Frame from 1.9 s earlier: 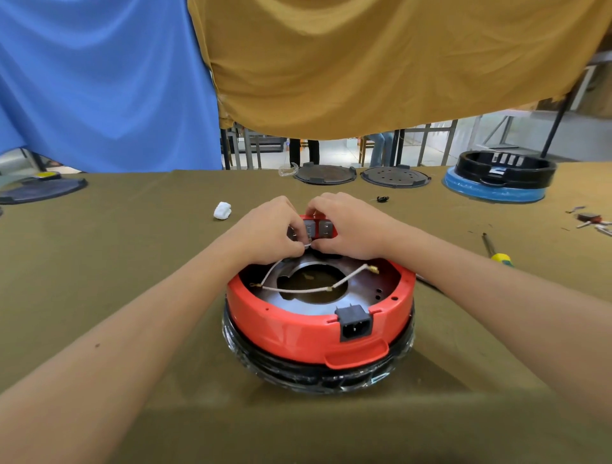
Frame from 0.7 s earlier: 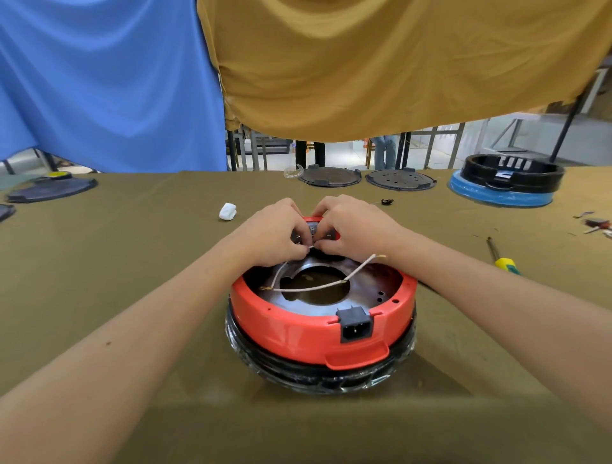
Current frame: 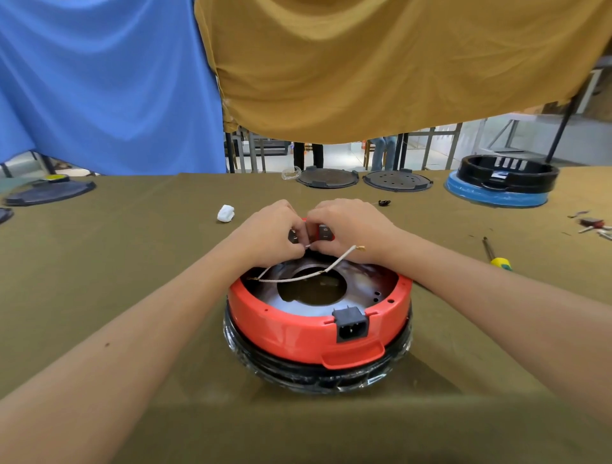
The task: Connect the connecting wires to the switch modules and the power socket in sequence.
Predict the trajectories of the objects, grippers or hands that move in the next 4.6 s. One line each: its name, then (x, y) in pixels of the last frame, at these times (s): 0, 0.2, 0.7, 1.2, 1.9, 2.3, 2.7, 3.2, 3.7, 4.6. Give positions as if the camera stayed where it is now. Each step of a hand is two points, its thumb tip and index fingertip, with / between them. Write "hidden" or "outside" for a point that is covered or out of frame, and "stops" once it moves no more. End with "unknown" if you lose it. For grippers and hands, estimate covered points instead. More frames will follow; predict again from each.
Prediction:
red round cooker housing: (319, 305) (319, 305) (319, 305) (319, 305) (319, 305) (319, 308) (314, 320) stops
left hand: (304, 248)/(309, 249) (304, 246)/(306, 248) (301, 242)/(307, 247) (304, 246)/(305, 250) (293, 234)/(302, 229) (276, 238)/(292, 226) (266, 238)/(292, 230) (295, 260)/(292, 261) (298, 260)/(300, 262) (295, 255)/(295, 259)
right hand: (310, 244)/(314, 233) (309, 246)/(305, 212) (307, 241)/(298, 224) (308, 243)/(304, 220) (308, 247)/(304, 216) (310, 250)/(305, 243) (314, 251)/(312, 225) (307, 258)/(306, 254) (307, 257)/(308, 258) (297, 254)/(293, 224)

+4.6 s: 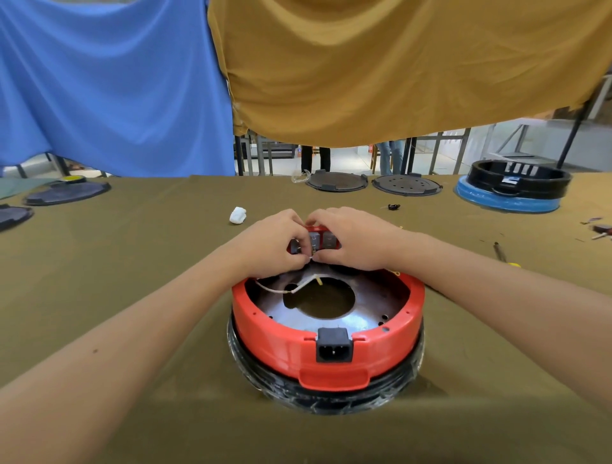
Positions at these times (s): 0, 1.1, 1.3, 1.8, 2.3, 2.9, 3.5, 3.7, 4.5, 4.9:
left hand: (308, 257)/(309, 261) (308, 257)/(306, 259) (309, 257)/(307, 260) (308, 257)/(308, 260) (308, 257)/(308, 259) (299, 242)/(303, 229) (293, 238)/(296, 231) (291, 237)/(292, 236) (295, 262)/(301, 261) (294, 262)/(297, 263)
right hand: (311, 256)/(306, 226) (315, 251)/(304, 225) (327, 256)/(304, 226) (338, 259)/(306, 225) (339, 244)/(308, 223) (333, 257)/(304, 220) (307, 262)/(302, 258) (307, 260)/(303, 260) (308, 260)/(306, 260) (308, 262)/(308, 253)

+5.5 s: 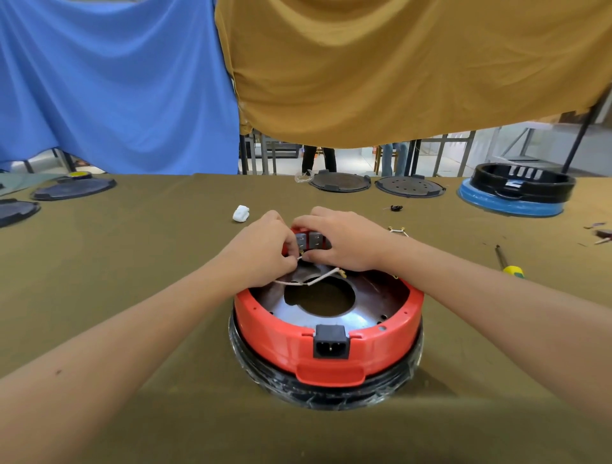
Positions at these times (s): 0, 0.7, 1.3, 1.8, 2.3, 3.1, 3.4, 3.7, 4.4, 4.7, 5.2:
red round cooker housing: (327, 319) (327, 319) (327, 319) (327, 319) (327, 319) (327, 319) (327, 319) (328, 316) (330, 299) (326, 299) (326, 289)
branched white wire harness: (301, 259) (301, 258) (302, 257) (313, 254) (316, 255) (317, 255) (317, 255) (357, 246) stops
left hand: (295, 255)/(296, 262) (295, 254)/(294, 262) (294, 256)/(294, 262) (294, 259)/(295, 263) (294, 259)/(293, 262) (294, 260)/(289, 265) (294, 260)/(289, 264) (284, 234)/(284, 227) (287, 223)/(292, 214) (257, 273)/(266, 263) (291, 230)/(293, 220)
right hand: (300, 253)/(291, 227) (300, 253)/(293, 228) (304, 252)/(293, 230) (323, 250)/(314, 226) (345, 257)/(320, 227) (357, 252)/(378, 256) (355, 262)/(375, 272) (349, 247)/(345, 243) (359, 246)/(354, 220) (373, 238)/(362, 232) (364, 230)/(373, 220)

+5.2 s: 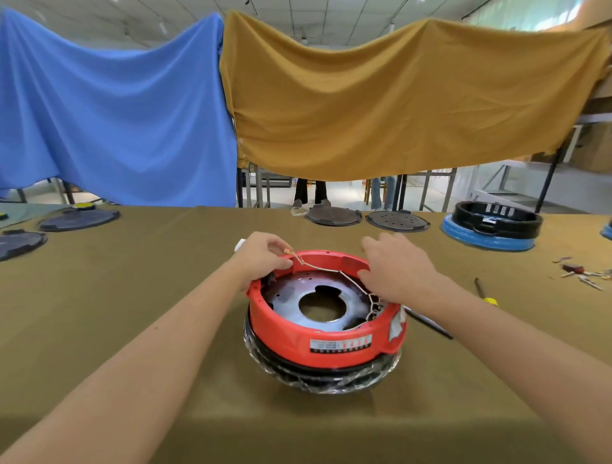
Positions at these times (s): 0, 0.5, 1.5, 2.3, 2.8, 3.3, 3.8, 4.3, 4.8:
red round cooker housing: (325, 320) (329, 324) (339, 329) stops
branched white wire harness: (359, 285) (362, 290) (373, 298) (372, 301) (371, 302) (373, 303) (373, 303) (376, 307) (376, 308)
left hand: (291, 264)/(293, 255) (275, 277)/(282, 270) (289, 267)/(300, 260) stops
right hand: (357, 265)/(365, 256) (294, 245)/(290, 257) (308, 262)/(300, 263) (303, 269)/(300, 276) (303, 271)/(303, 278) (302, 270)/(301, 277) (299, 271)/(300, 278) (297, 270)/(298, 276) (295, 270)/(301, 271)

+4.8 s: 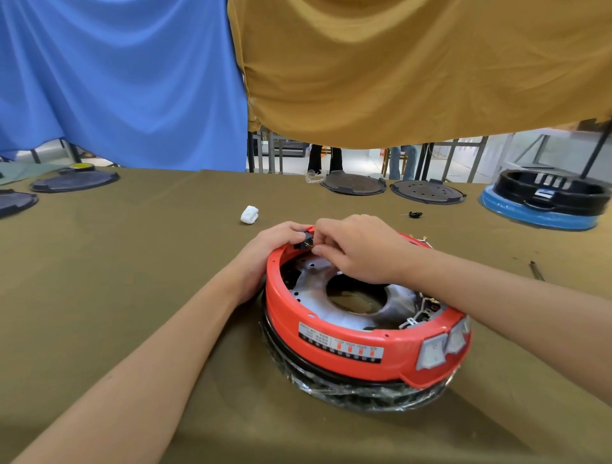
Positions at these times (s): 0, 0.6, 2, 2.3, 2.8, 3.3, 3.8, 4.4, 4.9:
red round cooker housing: (366, 318) (366, 317) (362, 314) (334, 305) (332, 288) (334, 289) (335, 290) stops
branched white wire harness: (424, 300) (421, 301) (420, 274) (402, 253) stops
short white wire with brass terminals: hidden hidden hidden hidden hidden hidden hidden (443, 266) (447, 244)
left hand: (305, 238)/(319, 235) (304, 238)/(317, 236) (303, 239)/(312, 235) (273, 233)/(287, 218) (272, 230)/(282, 221) (273, 230)/(284, 223) stops
right hand: (312, 245)/(319, 246) (314, 243)/(314, 252) (338, 232)/(334, 233) (447, 194)/(437, 193) (442, 258)/(438, 253) (442, 232)/(440, 235) (432, 270)/(447, 281) (431, 273)/(445, 282) (446, 239)/(442, 243)

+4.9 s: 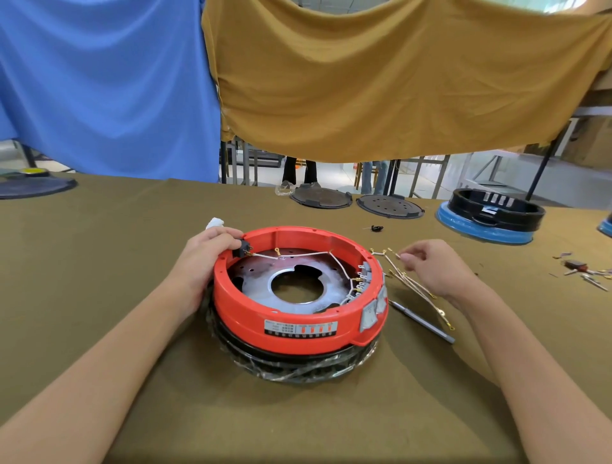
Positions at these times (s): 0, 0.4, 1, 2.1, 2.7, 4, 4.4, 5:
red round cooker housing: (297, 302) (306, 307) (304, 308) (302, 320) (287, 334) (276, 315) (287, 328) (292, 324)
short white wire with brass terminals: (400, 257) (326, 203) (415, 281) hidden hidden hidden hidden (414, 286)
long white wire with brass terminals: (419, 290) (419, 290) (419, 290) (403, 251) (382, 245) (383, 275) (387, 274) (341, 257)
left hand: (237, 246)/(247, 239) (242, 249)/(253, 239) (246, 248)/(256, 240) (242, 250)/(262, 246) (227, 259)/(242, 242) (221, 249)/(228, 230) (244, 243)/(240, 235) (235, 253)/(246, 240)
right hand: (399, 253)/(396, 256) (330, 207)/(321, 207) (411, 281)/(418, 284) (391, 241)/(381, 240) (372, 236)/(355, 230) (357, 247)/(348, 253) (361, 241)/(355, 247) (328, 221)/(328, 224)

